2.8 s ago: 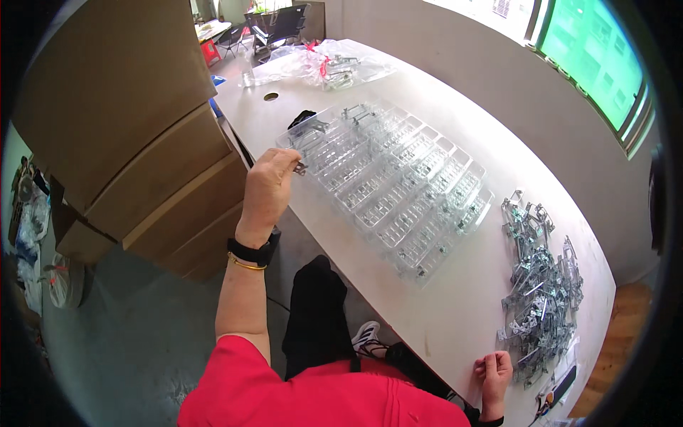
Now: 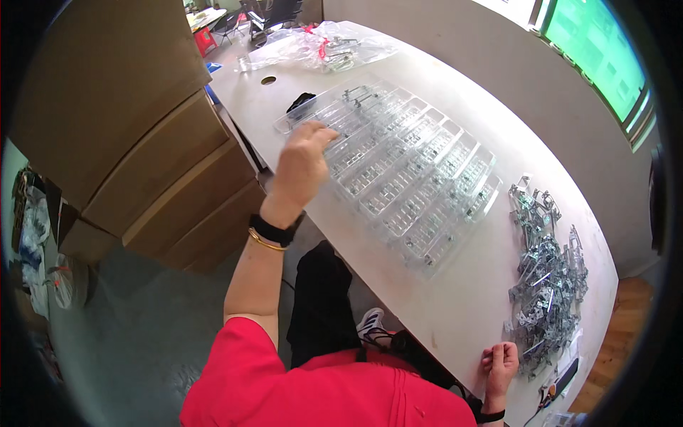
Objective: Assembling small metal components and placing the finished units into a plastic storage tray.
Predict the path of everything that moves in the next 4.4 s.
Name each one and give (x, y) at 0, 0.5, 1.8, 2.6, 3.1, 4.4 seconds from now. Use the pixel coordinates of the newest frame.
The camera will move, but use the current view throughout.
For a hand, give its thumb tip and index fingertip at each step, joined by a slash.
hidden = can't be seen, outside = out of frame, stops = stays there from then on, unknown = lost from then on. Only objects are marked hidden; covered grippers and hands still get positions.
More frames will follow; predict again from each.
left hand: (314, 149)/(332, 134) outside outside unknown
right hand: (500, 343)/(497, 349) (503, 336)/(500, 340) (527, 319)/(524, 324) (525, 321)/(520, 327) (512, 325)/(509, 330) (501, 375)/(498, 375)

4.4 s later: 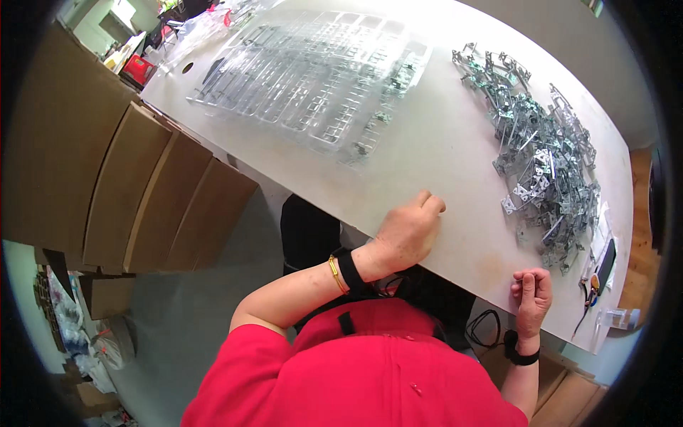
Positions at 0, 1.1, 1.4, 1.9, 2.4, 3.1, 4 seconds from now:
left hand: (435, 217)/(439, 210) (412, 221)/(422, 217) (403, 223)/(419, 218) (394, 226)/(415, 222) (390, 231)/(412, 225) (412, 225)/(427, 218) (438, 215)/(442, 210)
right hand: (527, 275)/(524, 275) (503, 294)/(509, 288) (507, 306)/(514, 301) (514, 309)/(518, 305) (513, 313)/(518, 306) (515, 299)/(515, 299) (539, 271)/(536, 272)

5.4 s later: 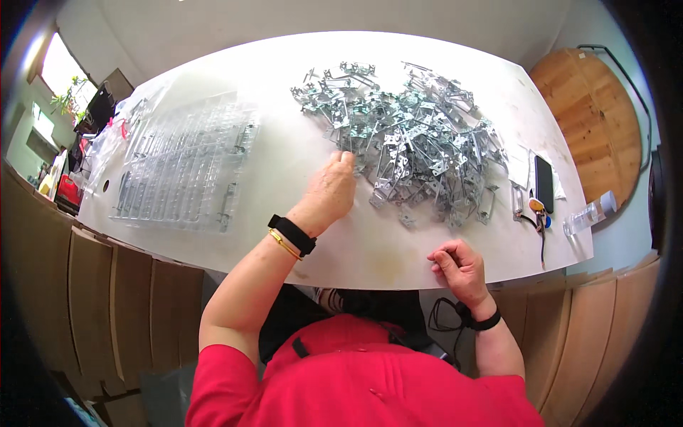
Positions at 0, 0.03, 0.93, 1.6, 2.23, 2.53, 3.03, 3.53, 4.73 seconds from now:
metal bracket with two rods: hidden hidden (390, 169) (370, 182) (338, 179) (336, 186) (342, 185) (336, 174) (318, 241)
thin dark metal pin tool: (446, 254) (446, 255) (443, 258) (446, 255) (445, 256) (446, 254) (447, 254) (448, 253) (403, 266)
left hand: (352, 181)/(348, 165) (348, 181)/(344, 167) (374, 211)/(392, 186) (345, 215)/(362, 200) (314, 213)/(326, 201) (312, 202)/(309, 188) (329, 199)/(322, 197) (322, 182)/(319, 185) (339, 263)/(330, 240)
right hand: (437, 255)/(436, 256) (437, 255)/(436, 256) (433, 255)/(433, 254) (433, 255)/(433, 255) (435, 255)/(435, 255) (436, 254)/(437, 254) (438, 253)/(438, 253) (438, 253)/(439, 253) (394, 268)/(393, 265)

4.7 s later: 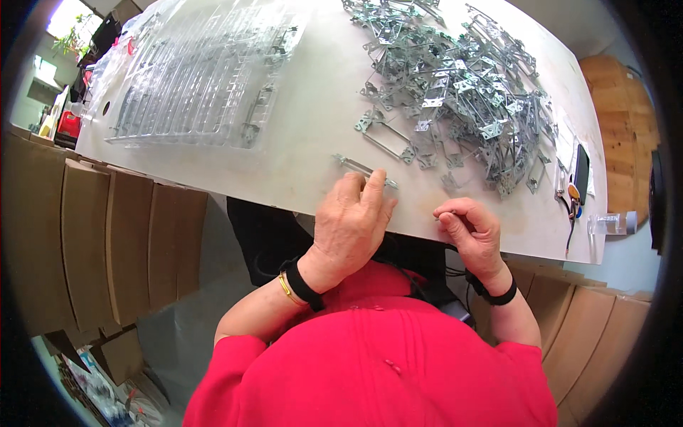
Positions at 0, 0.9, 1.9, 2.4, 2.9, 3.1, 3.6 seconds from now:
metal bracket with two rods: (366, 171) (390, 202) (389, 193) (389, 193) (388, 192) stops
thin dark metal pin tool: (452, 217) (439, 204) (439, 192) (437, 191) (434, 191) (431, 190) (437, 194)
left hand: (385, 201)/(382, 173) (365, 198)/(369, 182) (367, 182)/(364, 172) stops
right hand: (443, 218)/(441, 213) (432, 204)/(429, 195) (429, 194)/(434, 189) (428, 194)/(432, 187) (427, 194)/(430, 188) (426, 194)/(428, 187) (431, 194)/(434, 189)

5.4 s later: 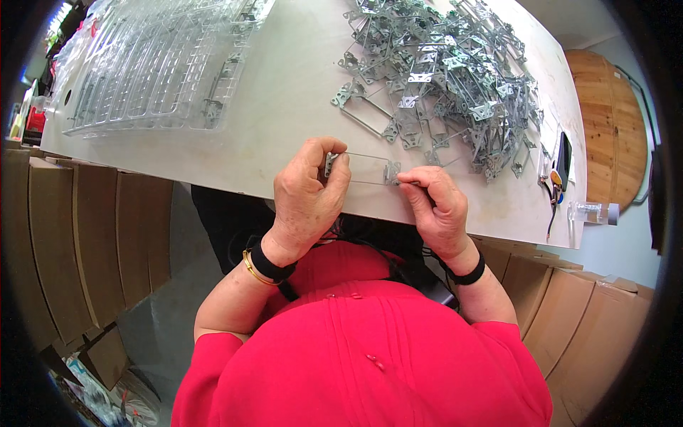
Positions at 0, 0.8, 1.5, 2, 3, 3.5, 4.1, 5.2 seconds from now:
metal bracket with two rods: (364, 169) (364, 168) (363, 170) (358, 175) (378, 165) (382, 169) stops
thin dark metal pin tool: (411, 185) (410, 185) (413, 191) (408, 190) (417, 168) (410, 161) stops
left hand: (341, 159)/(339, 150) (340, 158)/(339, 148) (344, 161)/(328, 135) (355, 171)/(333, 163) (358, 167)/(362, 158) (367, 164)/(369, 157) (370, 166)/(370, 159) (371, 168)/(371, 161)
right hand: (403, 185)/(405, 177) (398, 185)/(407, 181) (399, 190)/(406, 189) (396, 195)/(393, 186) (409, 174)/(407, 163) (407, 164)/(405, 153) (402, 165)/(402, 153) (399, 165)/(401, 154)

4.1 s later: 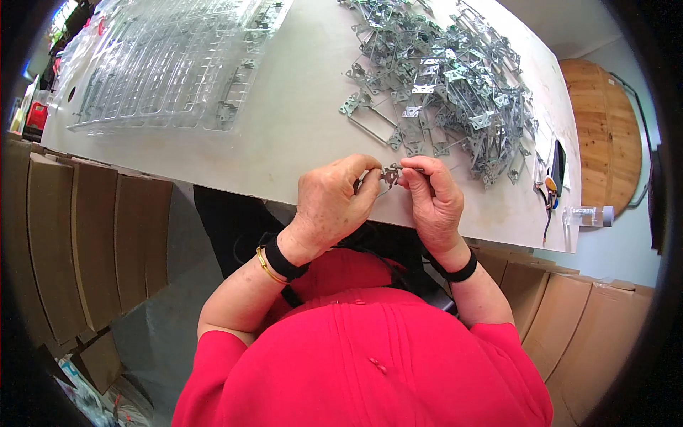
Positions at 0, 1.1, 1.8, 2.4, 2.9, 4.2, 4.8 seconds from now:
right hand: (405, 172)/(405, 161) (402, 171)/(404, 161) (402, 173)/(405, 165) (406, 173)/(409, 167) stops

